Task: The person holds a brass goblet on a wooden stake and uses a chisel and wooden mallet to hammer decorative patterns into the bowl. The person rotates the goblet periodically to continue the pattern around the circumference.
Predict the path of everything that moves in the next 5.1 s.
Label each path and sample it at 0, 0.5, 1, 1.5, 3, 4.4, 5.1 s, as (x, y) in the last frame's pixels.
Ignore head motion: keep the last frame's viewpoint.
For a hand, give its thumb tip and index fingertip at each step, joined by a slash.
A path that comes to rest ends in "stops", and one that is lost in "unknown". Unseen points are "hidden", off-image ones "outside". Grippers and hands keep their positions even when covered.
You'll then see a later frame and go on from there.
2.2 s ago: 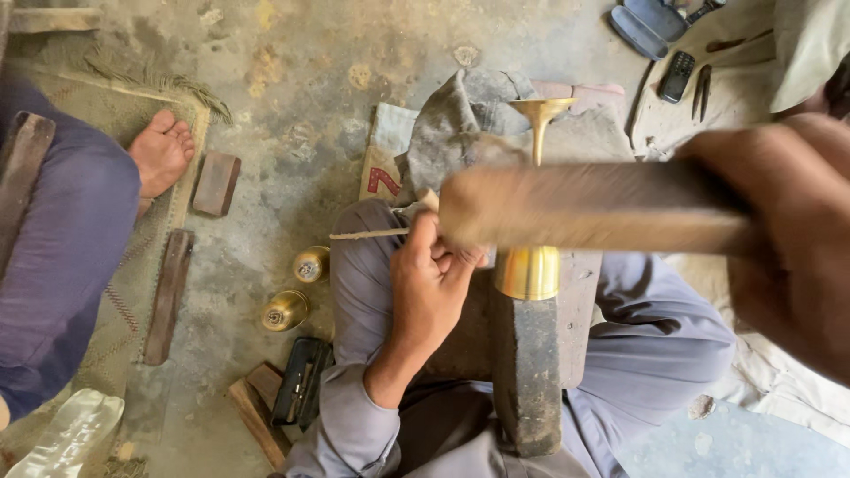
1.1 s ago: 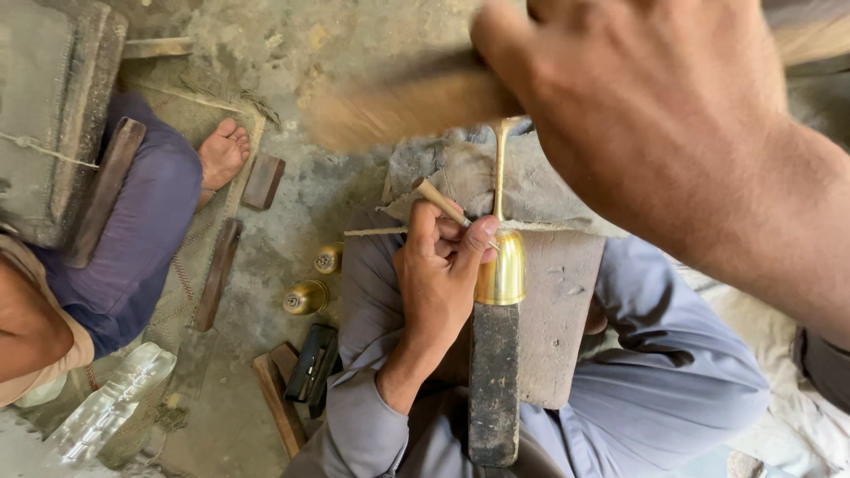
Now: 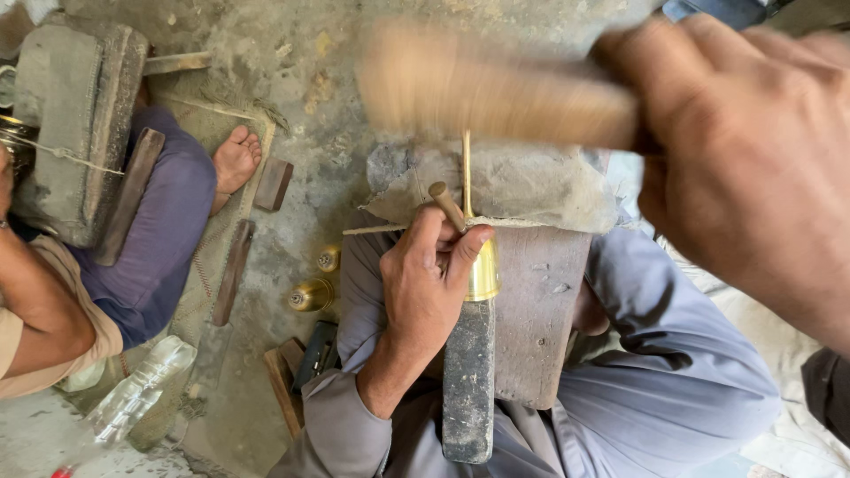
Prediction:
wooden mallet: (538, 101) (599, 140) (626, 181) (615, 188) (715, 164) (633, 221) (635, 212)
small wooden-handled chisel: (453, 211) (482, 217) (505, 224) (477, 236) (521, 229) hidden (499, 240)
left hand: (488, 230)/(464, 231) (511, 238)/(481, 229) (521, 247)/(495, 223) (507, 249)/(479, 247) (529, 257)/(507, 236) (503, 259)/(485, 241) (520, 256)/(494, 243)
right hand: (653, 118)/(618, 48) (692, 149)/(677, 63) (713, 198)/(701, 133) (710, 213)/(699, 138) (701, 232)/(732, 175) (709, 224)/(710, 167) (710, 228)/(712, 184)

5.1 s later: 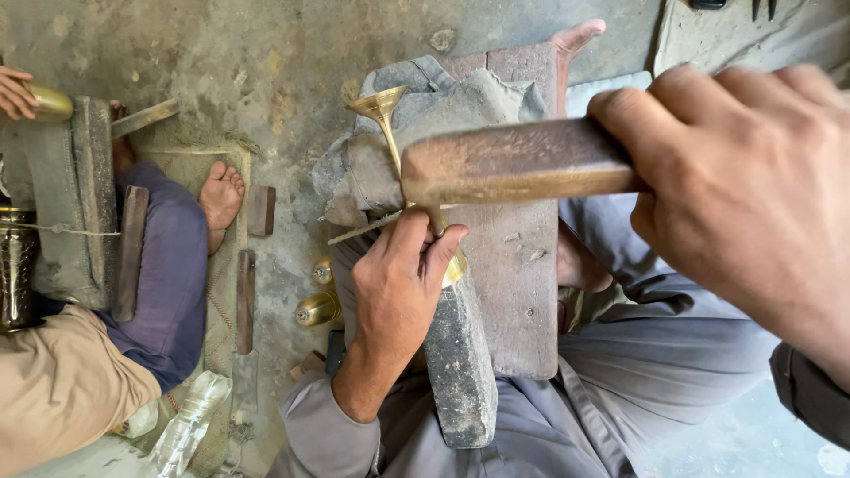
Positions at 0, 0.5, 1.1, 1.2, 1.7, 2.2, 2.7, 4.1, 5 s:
wooden mallet: (551, 161) (565, 154) (622, 101) (576, 153) (634, 115) (750, 275) (801, 294) (680, 213) (621, 91)
small wooden-handled chisel: (437, 222) (452, 215) (466, 206) (470, 207) (470, 203) (313, 208) (439, 170) (447, 203) (416, 204)
left hand: (461, 232)/(433, 225) (472, 233)/(445, 214) (482, 237)/(457, 212) (483, 239)/(458, 212) (485, 237)/(458, 215) (346, 216)/(333, 205) (436, 211)/(442, 185) (436, 240)/(440, 198) (418, 241)/(414, 214)
right hand: (636, 158)/(619, 109) (643, 162)/(633, 113) (632, 172)/(643, 119) (644, 180)/(643, 128) (654, 185)/(648, 138) (691, 330)/(741, 301) (705, 362)/(771, 335) (697, 289)/(747, 214) (634, 200)/(647, 74)

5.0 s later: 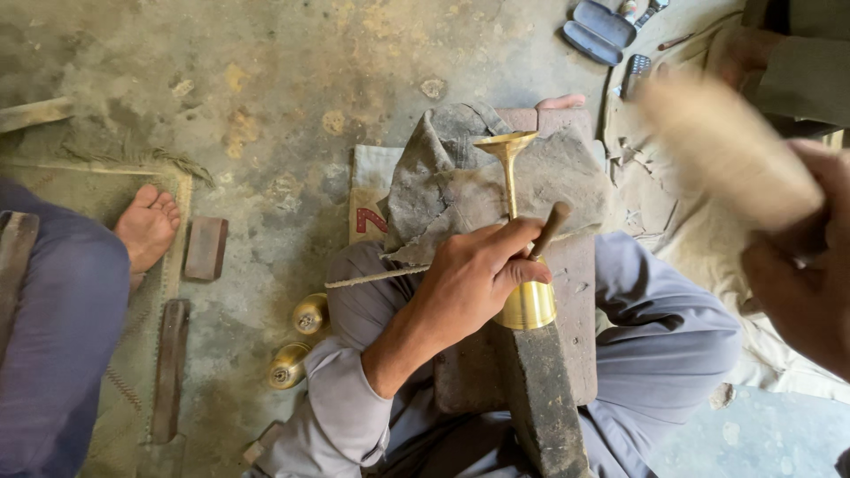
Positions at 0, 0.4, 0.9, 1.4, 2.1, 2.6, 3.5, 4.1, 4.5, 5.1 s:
wooden mallet: (744, 166) (638, 200) (672, 258) (706, 268) (642, 230) (639, 163) (524, 193) (686, 235) (711, 258) (728, 131)
small wooden-handled chisel: (546, 235) (514, 247) (546, 277) (551, 276) (513, 269) (494, 266) (467, 263) (418, 264) (545, 218) (547, 226)
left hand: (552, 270)/(537, 245) (536, 276)/(517, 254) (544, 282)/(571, 258) (534, 293)/(566, 265) (522, 287)/(517, 261) (515, 291)/(503, 275) (499, 285)/(486, 271) (451, 279)/(435, 261) (566, 247)/(542, 228) (566, 248)/(543, 229)
right hand: (753, 235)/(767, 159) (718, 207)/(703, 139) (750, 276)/(767, 208) (735, 281)/(784, 229) (728, 243)/(727, 171) (666, 223)/(682, 148) (616, 175)/(569, 132) (671, 292)/(695, 244) (677, 311)/(695, 289) (748, 187)/(780, 133)

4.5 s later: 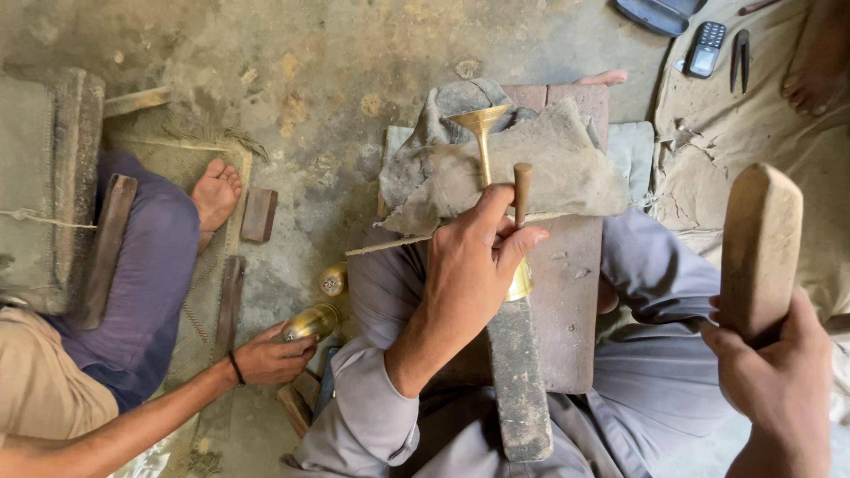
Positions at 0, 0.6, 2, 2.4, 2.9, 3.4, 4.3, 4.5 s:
wooden mallet: (760, 263) (717, 99) (680, 221) (754, 190) (731, 215) (691, 238) stops
small wooden-handled chisel: (521, 199) (525, 208) (589, 207) (584, 210) (583, 217) (574, 221) (559, 231) (551, 232)
left hand: (542, 231)/(517, 210) (546, 234)/(521, 212) (564, 236)/(564, 218) (556, 236)/(567, 218) (548, 240)/(567, 220) (553, 255)/(562, 217) (529, 256)/(547, 223) (528, 261)/(542, 224)
right hand: (709, 321)/(737, 298) (752, 167)/(783, 97) (710, 272)/(738, 219) (709, 266)/(748, 226) (717, 280)/(764, 243) (730, 294)/(754, 246) (732, 288)/(761, 236) (745, 290)/(770, 230)

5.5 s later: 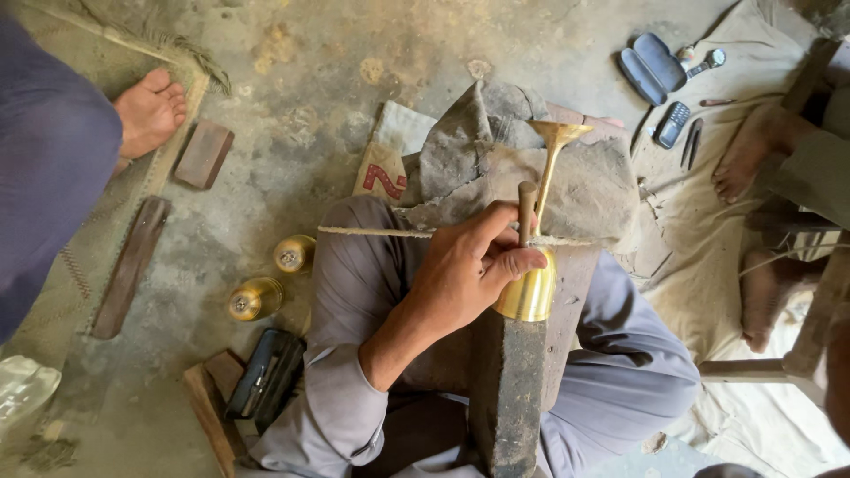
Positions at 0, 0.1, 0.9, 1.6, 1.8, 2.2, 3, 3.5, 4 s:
wooden mallet: hidden hidden (592, 148) (607, 172) (604, 176) (594, 126) (622, 192) (641, 195) (670, 230)
small wooden-handled chisel: (526, 216) (525, 216) (487, 224) (485, 234) (486, 234) (483, 233) (497, 253) (498, 251) (509, 257)
left hand: (545, 257)/(534, 228) (544, 256)/(533, 227) (519, 248)/(500, 240) (513, 247)/(496, 244) (516, 250)/(494, 245) (519, 255)/(499, 245) (525, 263)/(502, 259) (529, 265)/(502, 259) (535, 277)/(513, 270)
right hand: (765, 260)/(790, 200) (759, 246)/(777, 183) (702, 138)/(667, 83) (707, 159)/(677, 106) (708, 182)/(666, 113) (727, 188)/(687, 123) (729, 180)/(686, 130) (749, 203)/(732, 139) (752, 256)/(763, 189)

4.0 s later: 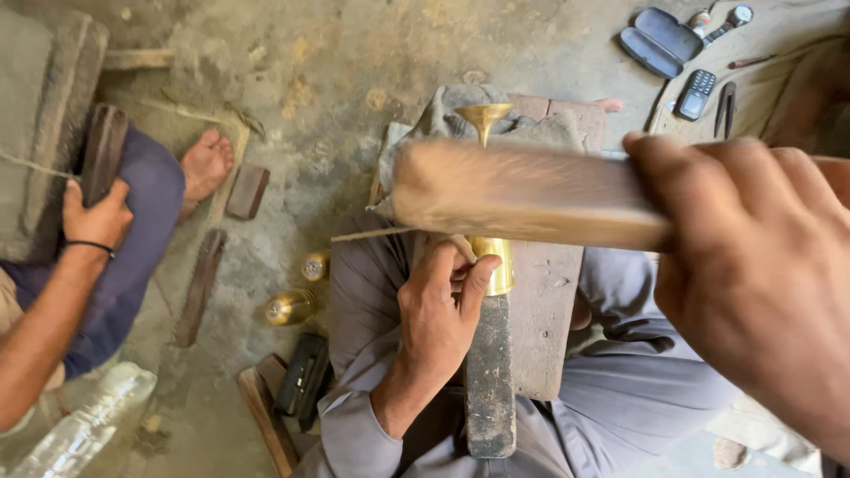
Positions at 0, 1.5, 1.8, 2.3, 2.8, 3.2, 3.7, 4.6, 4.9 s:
wooden mallet: (571, 199) (652, 167) (663, 199) (653, 222) (655, 223) (729, 206) (744, 203) (703, 209) (667, 153)
small wooden-handled chisel: (466, 248) (531, 191) (543, 195) (550, 218) (576, 214) (577, 220) (566, 225) (445, 192) (463, 193)
left hand: (491, 265)/(474, 261) (538, 224)/(524, 186) (541, 240)/(535, 206) (540, 250)/(549, 215) (554, 236)/(561, 218) (555, 249)/(559, 221) (540, 250)/(556, 222) (474, 217)/(459, 198) (487, 221)/(478, 204)
right hand: (664, 215)/(641, 144) (673, 191)/(685, 162) (676, 228)/(689, 193) (671, 241)/(684, 208) (645, 248)/(676, 228) (658, 248)/(678, 236) (657, 253)/(680, 246) (676, 276)/(727, 226) (685, 238)/(707, 144)

